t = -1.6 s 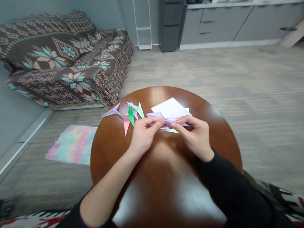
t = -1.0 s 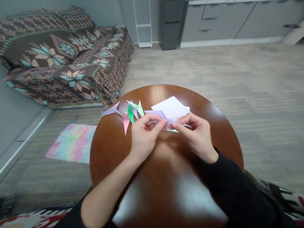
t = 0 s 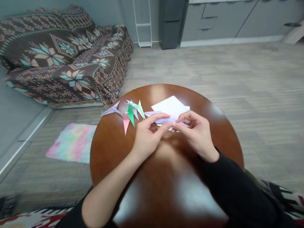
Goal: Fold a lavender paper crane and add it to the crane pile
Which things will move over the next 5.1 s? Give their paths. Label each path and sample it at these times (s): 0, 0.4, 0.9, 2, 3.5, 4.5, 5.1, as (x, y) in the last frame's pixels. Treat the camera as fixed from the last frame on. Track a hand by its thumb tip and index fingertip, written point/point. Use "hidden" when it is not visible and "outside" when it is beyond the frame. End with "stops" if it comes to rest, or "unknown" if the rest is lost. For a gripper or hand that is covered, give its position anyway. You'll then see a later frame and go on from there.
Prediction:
partly folded lavender paper crane: (165, 120) (163, 118) (161, 119) (164, 141) (171, 136) (169, 133) (167, 136)
left hand: (170, 124)/(170, 118) (165, 118)/(162, 115) (163, 118)/(155, 106) (177, 136)/(172, 134) (166, 121)/(164, 121) (168, 123)/(160, 123) (168, 124)/(160, 122)
right hand: (170, 127)/(178, 124) (172, 123)/(178, 123) (174, 120)/(182, 122) (169, 127)/(172, 127) (166, 129)/(167, 132) stops

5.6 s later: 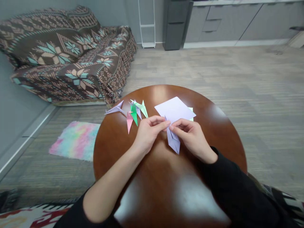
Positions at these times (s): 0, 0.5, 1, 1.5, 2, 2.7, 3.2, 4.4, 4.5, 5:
partly folded lavender paper crane: (173, 138) (172, 138) (173, 135) (170, 137) (170, 149) (170, 150) (175, 138) (176, 134) (175, 133) (172, 131)
left hand: (173, 124)/(168, 123) (171, 122)/(168, 124) (174, 124)/(167, 123) (176, 126)/(170, 125) (177, 132)/(175, 132) (178, 133)/(175, 133) (172, 122)/(168, 122) (175, 123)/(171, 124) (175, 123)/(171, 126) (174, 124)/(170, 127)
right hand: (169, 128)/(171, 130) (168, 129)/(170, 131) (171, 124)/(173, 128) (173, 124)/(174, 123) (174, 126)/(175, 129) (172, 125)/(175, 130) (170, 126)/(171, 131) (173, 126)/(174, 130) (172, 125)/(173, 129) (171, 126)/(171, 130)

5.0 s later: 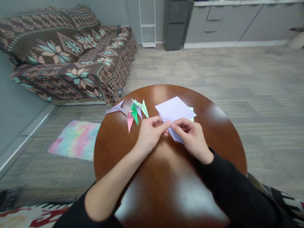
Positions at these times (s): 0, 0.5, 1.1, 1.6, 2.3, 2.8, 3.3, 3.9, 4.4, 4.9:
partly folded lavender paper crane: (173, 130) (174, 130) (171, 129) (171, 130) (165, 131) (178, 104) (172, 119) (170, 117) (166, 112) (160, 111)
left hand: (175, 123)/(171, 126) (176, 124)/(170, 128) (173, 123)/(168, 127) (174, 123)/(167, 131) (169, 118)/(167, 122) (157, 106)/(155, 104) (172, 120)/(170, 118) (173, 123)/(171, 119) (173, 122)/(175, 120) (174, 122)/(172, 121)
right hand: (172, 125)/(172, 130) (172, 124)/(171, 129) (172, 125)/(170, 131) (172, 127)/(171, 130) (181, 121)/(180, 126) (188, 113)/(190, 115) (172, 126)/(179, 121) (171, 128)/(183, 125) (174, 128)/(176, 125) (176, 126)/(176, 126)

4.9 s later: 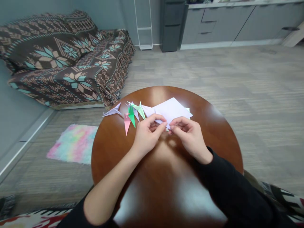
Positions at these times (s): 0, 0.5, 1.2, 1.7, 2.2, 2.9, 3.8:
partly folded lavender paper crane: (154, 113) (152, 115) (154, 111) (151, 111) (165, 119) (165, 119) (164, 125)
left hand: (168, 124)/(167, 123) (167, 126)/(167, 126) (166, 123)/(162, 119) (162, 119)/(157, 124) (173, 131)/(169, 135) (170, 125)/(167, 129) (165, 120)/(162, 127)
right hand: (170, 127)/(171, 127) (168, 129)/(171, 128) (169, 130)/(170, 134) (170, 131)/(169, 132) (169, 124)/(170, 128) (167, 126)/(169, 129) (172, 123)/(171, 126)

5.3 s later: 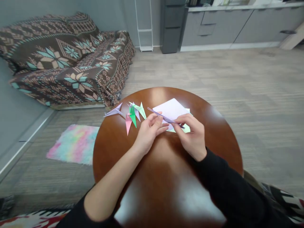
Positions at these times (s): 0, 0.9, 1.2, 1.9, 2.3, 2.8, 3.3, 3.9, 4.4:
partly folded lavender paper crane: (167, 120) (168, 130) (167, 135) (169, 138) (168, 139) (169, 137) (166, 135) (167, 128) (171, 125)
left hand: (165, 117)/(166, 116) (169, 124)/(169, 125) (163, 121)/(163, 122) (163, 121)/(160, 124) (169, 128)/(163, 132) (169, 127)/(163, 133) (168, 126)/(163, 132) (165, 120)/(161, 122) (172, 125)/(166, 128)
right hand: (174, 125)/(172, 126) (167, 126)/(168, 130) (165, 129)/(167, 132) (163, 130)/(166, 134) (164, 130)/(165, 131) (166, 128)/(167, 131) (166, 129)/(167, 132) (177, 128)/(176, 124) (171, 132)/(175, 126)

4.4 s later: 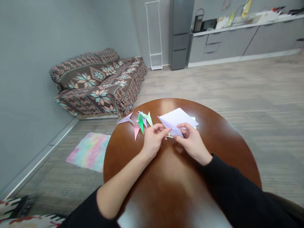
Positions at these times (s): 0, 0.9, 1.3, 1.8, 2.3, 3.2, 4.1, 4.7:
partly folded lavender paper crane: (173, 129) (173, 133) (176, 123) (171, 128) (172, 129) (173, 128) (172, 128) (181, 134)
left hand: (173, 129)/(168, 132) (173, 131)/(170, 120) (178, 132)/(177, 124) (167, 125)/(170, 123) (169, 128)/(175, 124) (176, 133)/(179, 125) (176, 130)/(171, 125) (175, 134)/(174, 134)
right hand: (173, 136)/(177, 130) (178, 130)/(183, 126) (182, 126)/(186, 125) (177, 130)/(179, 133) (177, 133)/(177, 133) (178, 132)/(176, 134) (177, 133)/(176, 136) (181, 138)/(179, 134)

